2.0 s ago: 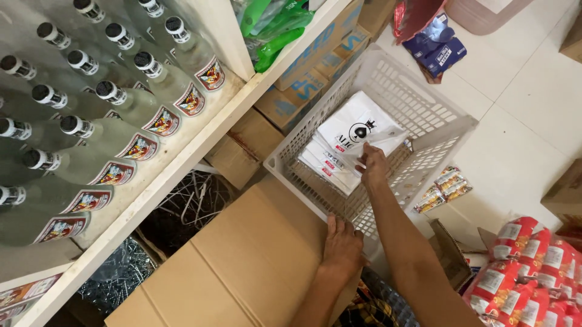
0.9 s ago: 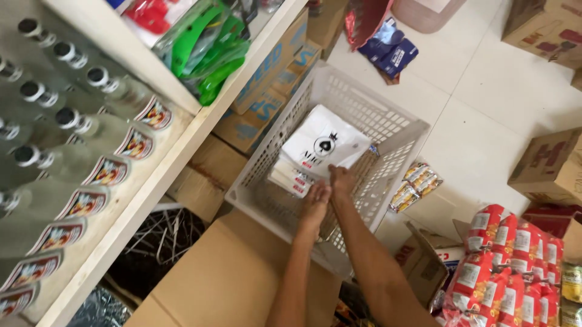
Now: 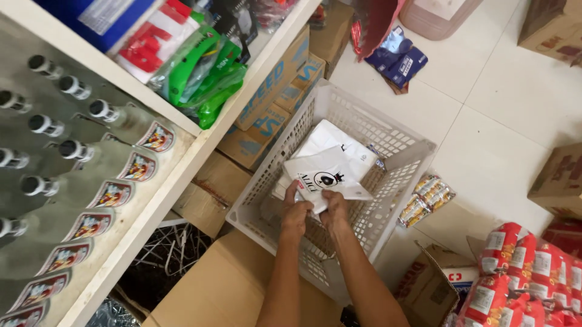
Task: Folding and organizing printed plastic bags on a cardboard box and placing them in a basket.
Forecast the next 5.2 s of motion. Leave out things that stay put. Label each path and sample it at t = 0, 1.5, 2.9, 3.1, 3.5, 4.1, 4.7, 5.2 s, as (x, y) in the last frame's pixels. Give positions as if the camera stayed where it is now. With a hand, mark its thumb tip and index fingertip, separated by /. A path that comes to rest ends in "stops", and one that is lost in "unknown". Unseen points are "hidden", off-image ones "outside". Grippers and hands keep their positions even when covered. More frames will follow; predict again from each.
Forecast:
white ALICE plastic bag pack: (326, 180) outside outside outside outside outside outside outside
left hand: (310, 205)/(296, 182) outside outside outside outside outside outside outside/(133, 320)
right hand: (324, 191)/(321, 186) outside outside outside outside/(160, 306) (177, 323)/(169, 291) outside/(160, 292) (191, 297)/(186, 272)

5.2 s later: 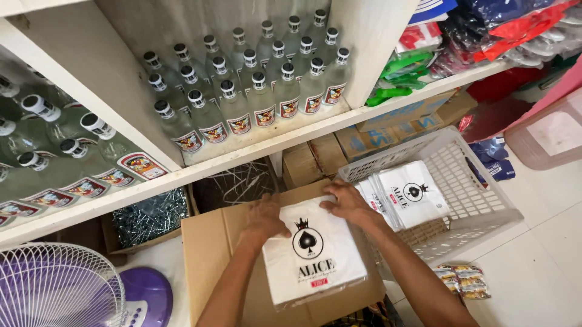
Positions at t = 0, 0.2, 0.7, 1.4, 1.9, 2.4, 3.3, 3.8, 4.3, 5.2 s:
white ALICE plastic bag pack: (311, 250) (310, 271) (325, 205) (297, 248) stops
left hand: (288, 237)/(277, 196) (287, 239)/(279, 213) (290, 224)/(287, 220) (321, 273)/(310, 240) (323, 266)/(304, 240) (324, 267)/(310, 242) (325, 264)/(306, 239) (271, 227)/(244, 206) (304, 243)/(294, 215) (289, 239)/(275, 214)
right hand: (323, 206)/(325, 191) (324, 220)/(329, 212) (360, 208)/(365, 200) (304, 269)/(295, 240) (298, 235)/(297, 213) (287, 238)/(276, 212) (298, 232)/(294, 207) (306, 226)/(303, 202) (307, 227)/(302, 203) (280, 246)/(287, 212)

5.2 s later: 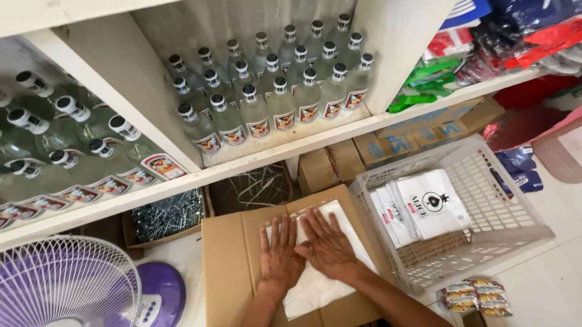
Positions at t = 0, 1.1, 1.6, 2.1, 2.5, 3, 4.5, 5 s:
left hand: (306, 245)/(293, 218) (303, 247)/(292, 219) (307, 240)/(291, 217) (331, 242)/(308, 211) (319, 239)/(293, 214) (319, 242)/(288, 215) (326, 268)/(305, 236) (322, 267)/(298, 238)
right hand: (296, 251)/(305, 217) (295, 246)/(301, 217) (320, 231)/(329, 203) (325, 231)/(332, 204) (325, 231)/(331, 205) (325, 231)/(332, 204) (327, 255)/(331, 225) (330, 252)/(344, 222)

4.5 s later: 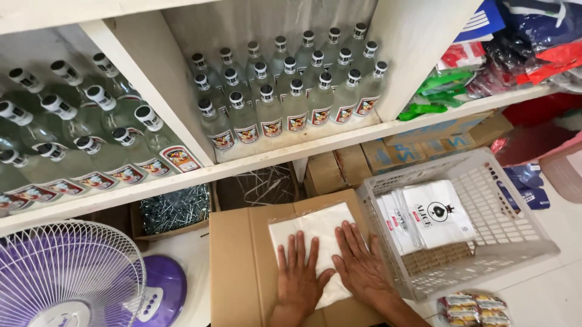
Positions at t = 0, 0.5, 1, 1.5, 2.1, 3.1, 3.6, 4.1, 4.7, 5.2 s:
white ALICE plastic bag pack: (321, 257) (321, 257) (321, 257) (321, 257) (321, 257) (333, 265) (335, 270) (332, 247) (330, 260) (330, 260)
left hand: (335, 269)/(315, 236) (330, 268)/(309, 238) (328, 267)/(309, 237) (332, 269)/(310, 239) (342, 254)/(318, 216) (308, 250)/(303, 209) (304, 243)/(307, 222) (309, 286)/(314, 279) (342, 274)/(314, 232) (320, 264)/(306, 231)
right hand: (335, 257)/(341, 228) (338, 254)/(354, 225) (318, 251)/(320, 223) (329, 237)/(342, 209) (337, 234)/(345, 208) (337, 232)/(343, 213) (356, 227)/(355, 221) (390, 290)/(378, 277) (333, 260)/(331, 236) (313, 264)/(316, 238)

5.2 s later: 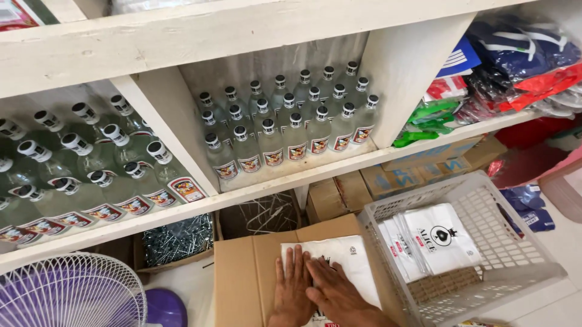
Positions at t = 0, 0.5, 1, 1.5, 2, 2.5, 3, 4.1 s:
left hand: (318, 289)/(304, 255) (323, 283)/(302, 253) (332, 271)/(308, 250) (326, 262)/(301, 236) (319, 271)/(288, 248) (319, 271)/(288, 247) (317, 271)/(288, 247) (327, 299)/(306, 276)
right hand: (311, 289)/(314, 262) (314, 269)/(318, 241) (330, 261)/(339, 234) (332, 260)/(338, 235) (331, 260)/(342, 234) (337, 280)/(349, 250) (323, 298)/(327, 269) (332, 296)/(332, 270)

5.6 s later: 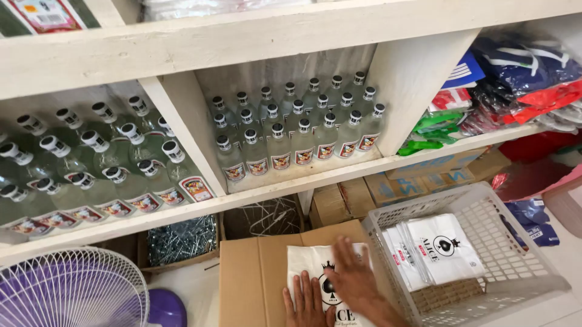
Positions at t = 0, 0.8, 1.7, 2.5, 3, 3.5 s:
left hand: (334, 303)/(313, 278) (335, 302)/(314, 277) (334, 302)/(313, 275) (341, 278)/(330, 249) (324, 266)/(306, 240) (315, 270)/(304, 233)
right hand: (327, 271)/(337, 245) (342, 262)/(355, 236) (342, 277)/(350, 249) (349, 274)/(353, 251) stops

